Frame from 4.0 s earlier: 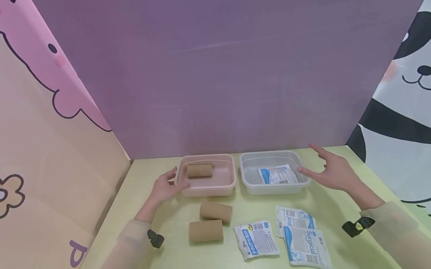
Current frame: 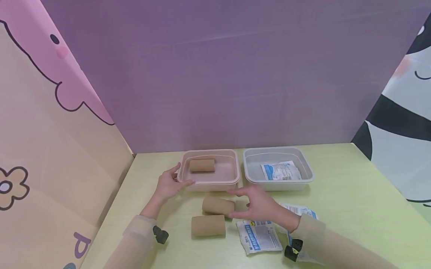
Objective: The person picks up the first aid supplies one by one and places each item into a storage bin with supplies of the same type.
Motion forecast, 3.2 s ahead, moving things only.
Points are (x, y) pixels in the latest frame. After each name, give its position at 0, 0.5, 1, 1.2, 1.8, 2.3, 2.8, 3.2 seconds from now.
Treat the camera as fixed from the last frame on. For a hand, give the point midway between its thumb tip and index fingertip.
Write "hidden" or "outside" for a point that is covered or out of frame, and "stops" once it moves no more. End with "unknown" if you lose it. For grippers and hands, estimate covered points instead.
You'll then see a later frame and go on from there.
tan bandage roll: (219, 206) (219, 206) (218, 206) (219, 206) (221, 202) (228, 197) (230, 184) (226, 173)
right hand: (235, 200) (233, 202) (232, 205) (232, 205) (236, 199) (243, 195) (246, 182) (242, 171)

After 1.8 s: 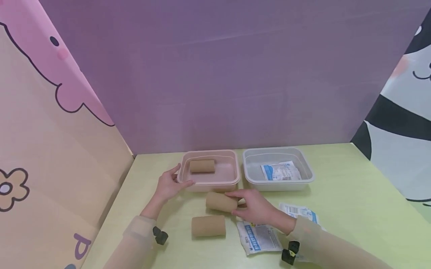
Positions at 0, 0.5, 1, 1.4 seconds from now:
tan bandage roll: (222, 203) (228, 198) (230, 185) (226, 173)
right hand: (236, 200) (243, 196) (246, 182) (242, 172)

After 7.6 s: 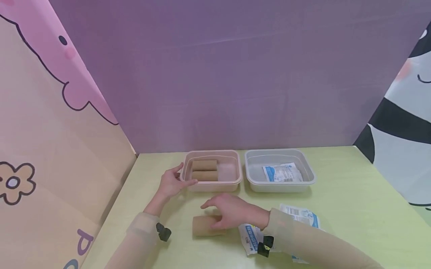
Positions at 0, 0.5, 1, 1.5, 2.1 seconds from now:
tan bandage roll: (209, 226) (209, 225) (210, 219) (217, 188) (222, 167)
right hand: (214, 214) (214, 221) (215, 214) (223, 186) (228, 165)

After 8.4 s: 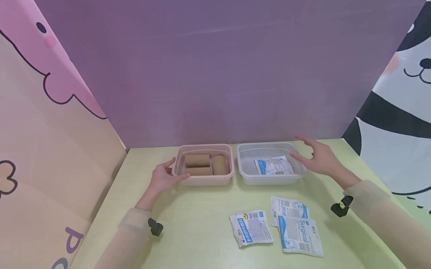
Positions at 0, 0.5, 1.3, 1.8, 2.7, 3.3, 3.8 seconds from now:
left hand: (191, 164) (191, 165) (191, 164) (191, 165) (191, 159) (206, 162) (215, 165)
right hand: (299, 145) (300, 152) (297, 157) stops

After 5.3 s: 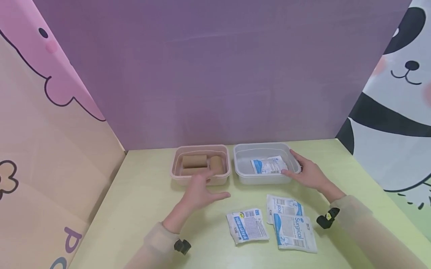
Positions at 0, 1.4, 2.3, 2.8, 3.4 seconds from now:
left hand: (234, 182) (259, 204) (263, 216) stops

